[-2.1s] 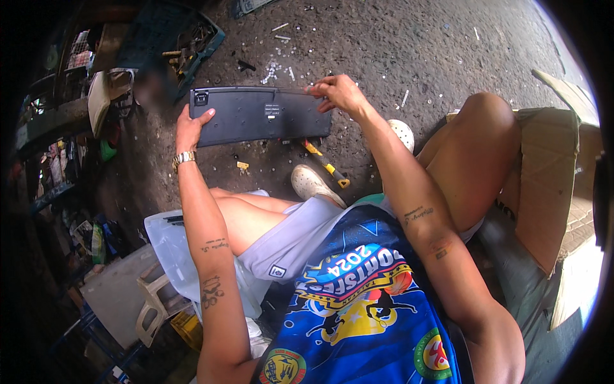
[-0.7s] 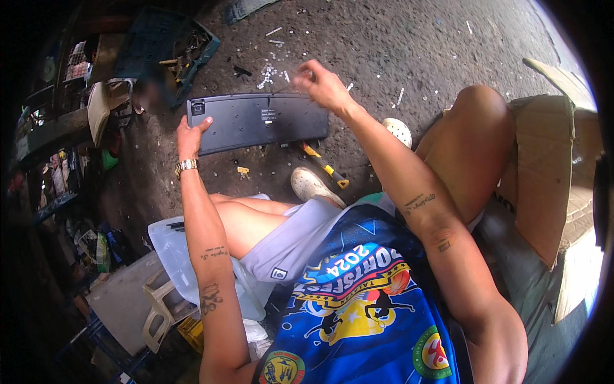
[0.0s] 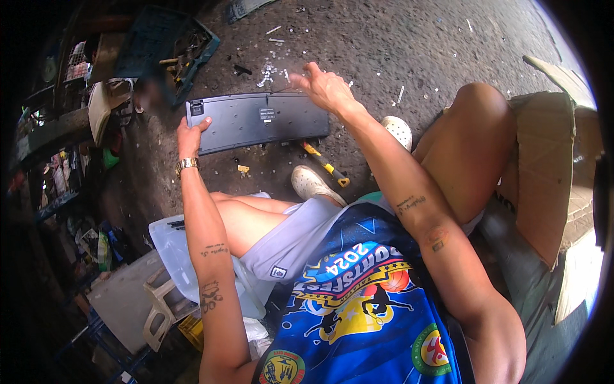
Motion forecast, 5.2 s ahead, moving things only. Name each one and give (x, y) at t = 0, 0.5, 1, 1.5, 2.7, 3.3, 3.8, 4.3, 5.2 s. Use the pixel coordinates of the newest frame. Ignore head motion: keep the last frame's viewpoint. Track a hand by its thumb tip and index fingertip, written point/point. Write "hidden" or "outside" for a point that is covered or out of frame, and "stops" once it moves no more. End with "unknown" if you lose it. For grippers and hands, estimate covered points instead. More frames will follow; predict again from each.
black keyboard with white inner sheet: (257, 119) (258, 118) (258, 119) (257, 120) (258, 120) (257, 128) (256, 132) stops
red-handled screwdriver: (298, 82) (299, 81) (298, 83) (302, 82) (325, 85) (339, 63) (360, 73) (360, 87) (355, 124)
left hand: (210, 119)/(201, 115) (210, 119)/(201, 115) (210, 119)/(201, 115) (209, 119)/(201, 116) (207, 122)/(198, 119) (207, 135)/(192, 131) (205, 144)/(190, 142) stops
right hand: (297, 80)/(303, 70) (295, 76)/(302, 67) (292, 79)/(300, 64) (300, 79)/(309, 69) (329, 82)/(328, 83) (340, 62)/(345, 63) (363, 74)/(366, 78) (364, 91)/(367, 93) (363, 121)/(359, 124)

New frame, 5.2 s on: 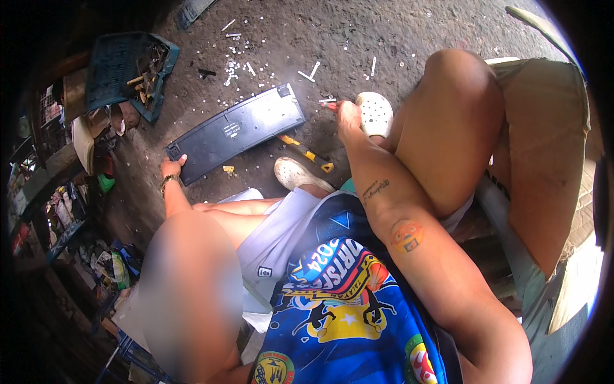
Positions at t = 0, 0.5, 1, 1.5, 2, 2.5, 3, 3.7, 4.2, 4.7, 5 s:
black keyboard with white inner sheet: (235, 131) (235, 130) (236, 130) (234, 127) (188, 124) (187, 72) (194, 70) (156, 66) hidden hidden hidden
red-handled screwdriver: (331, 105) (307, 59) (330, 87) (327, 96) (331, 101) (330, 100) (328, 106) stops
left hand: (186, 155)/(171, 158) (186, 154)/(171, 158) (186, 153)/(171, 158) (182, 148)/(165, 150) (142, 151)/(126, 139) (182, 66)/(145, 53) (181, 63)/(164, 56) (113, 155)/(104, 144) unknown
right hand: (339, 99)/(336, 103) (323, 63)/(318, 66) (341, 84)/(342, 87) (329, 98)/(338, 98) (328, 123)/(327, 121) (319, 120)/(320, 114) (199, 54)/(205, 26) (299, 71)/(302, 54) (335, 270)/(324, 241) unknown

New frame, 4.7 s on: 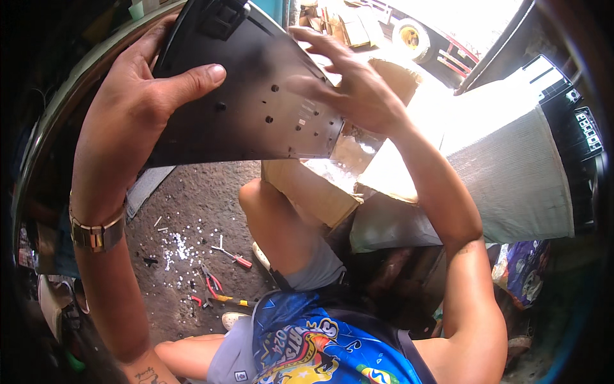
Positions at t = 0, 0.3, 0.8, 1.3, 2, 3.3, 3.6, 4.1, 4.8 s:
black keyboard with white inner sheet: (257, 101) (243, 121) (279, 131) (272, 127) (321, 141) (205, 215) (206, 210) (191, 241) (158, 283)
black keyboard back cover: hidden hidden hidden (424, 112) (452, 127) (81, 325) outside outside hidden
left hand: (220, 64)/(219, 29) outside/(259, 9) (260, 27)/(283, 50) (260, 66)/(272, 57) (322, 106)/(325, 89) (180, 251)/(181, 252) (174, 243)/(173, 244) (155, 266)/(160, 265) (123, 315)/(136, 309)
right hand: (288, 93)/(300, 35) (270, 109)/(282, 50) (305, 112)/(318, 80) (439, 69)/(432, 68) (456, 68)/(443, 68) (65, 283)/(55, 284) outside outside (223, 272)/(223, 268)

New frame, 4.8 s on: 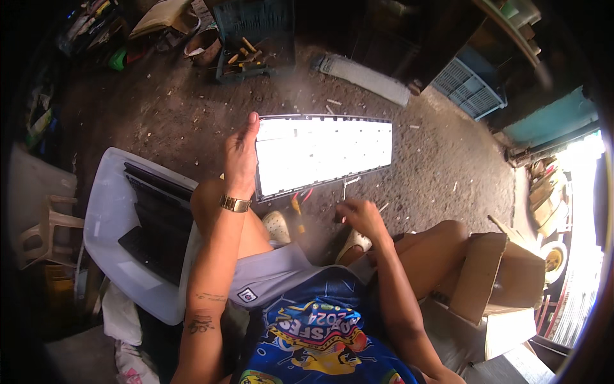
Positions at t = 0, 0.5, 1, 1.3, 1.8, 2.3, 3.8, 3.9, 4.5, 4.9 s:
black keyboard with white inner sheet: (323, 154) (271, 143) (282, 162) (316, 206) (319, 207) (317, 209) (318, 208) (319, 209) (316, 200) (320, 203)
red-handled screwdriver: (343, 197) (345, 205) (395, 155) (408, 196) (359, 214) (354, 205) (368, 199) (368, 198) (362, 192) (363, 192)
left hand: (252, 114)/(266, 127) (171, 140)/(194, 139) (194, 141)/(226, 133) (296, 156)/(300, 161) (298, 148)/(315, 162) (296, 151)/(314, 168) (289, 147)/(301, 161) (289, 147)/(302, 161) (298, 151)/(314, 164) (300, 149)/(318, 164)
right hand: (342, 208)/(343, 205) (339, 213)/(349, 209) (399, 163)/(403, 151) (415, 212)/(420, 199) (376, 226)/(378, 218) (369, 215)/(373, 208) (368, 198)/(369, 189) (367, 198)/(368, 189) (374, 198)/(382, 182) (387, 195)/(384, 178)

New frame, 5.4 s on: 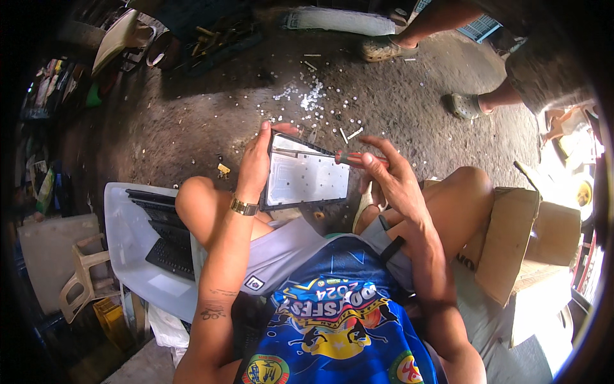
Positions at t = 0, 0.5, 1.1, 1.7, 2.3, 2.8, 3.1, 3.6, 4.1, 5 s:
red-handled screwdriver: (343, 158) (345, 154) (356, 152) (349, 159) (352, 163) (352, 164) (350, 160) (345, 159) (352, 154) (340, 154)
left hand: (263, 121)/(292, 128) (264, 123)/(289, 127) (265, 121)/(293, 127) (264, 121)/(293, 127) (268, 123)/(295, 129) (269, 120)/(296, 127) (268, 121)/(295, 128) (258, 120)/(282, 126) (262, 122)/(284, 129) (291, 124)/(313, 130)
right hand: (360, 164)/(362, 143) (364, 163)/(363, 140) (369, 160)/(368, 152) (361, 163)/(362, 158) (365, 161)/(366, 169) (373, 162)/(366, 155) (369, 160)/(371, 147) (357, 160)/(357, 147) (363, 153)/(363, 140) (341, 153)/(346, 149)

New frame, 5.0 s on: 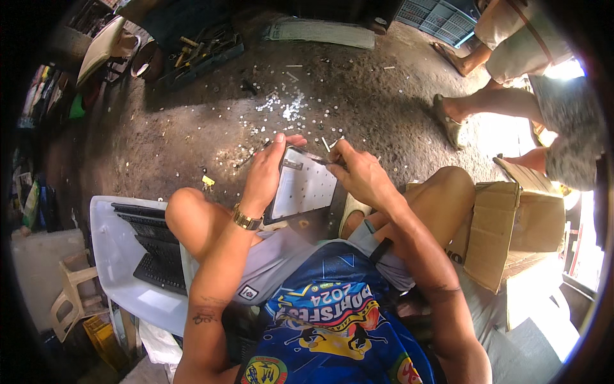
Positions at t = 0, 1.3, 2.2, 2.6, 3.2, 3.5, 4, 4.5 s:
black keyboard with white inner sheet: (303, 186) (299, 188) (290, 186) (289, 188) (291, 188) (295, 190) (298, 191) (292, 189)
red-handled screwdriver: (326, 162) (312, 149) (308, 172) (304, 173) (306, 174) (351, 193) (350, 179) (352, 170)
left hand: (279, 135)/(300, 141) (278, 134)/(302, 141) (283, 143)/(290, 140) (283, 143)/(289, 138) (284, 145)/(291, 140) (290, 145)/(297, 140) (280, 141)/(287, 139) (281, 139)/(287, 137)
right hand: (327, 162)/(331, 157) (305, 160)/(308, 148) (314, 179)/(315, 174) (309, 177)/(309, 175) (310, 180)/(309, 178) (308, 173)/(302, 186) (306, 173)/(309, 173) (305, 166)/(308, 164)

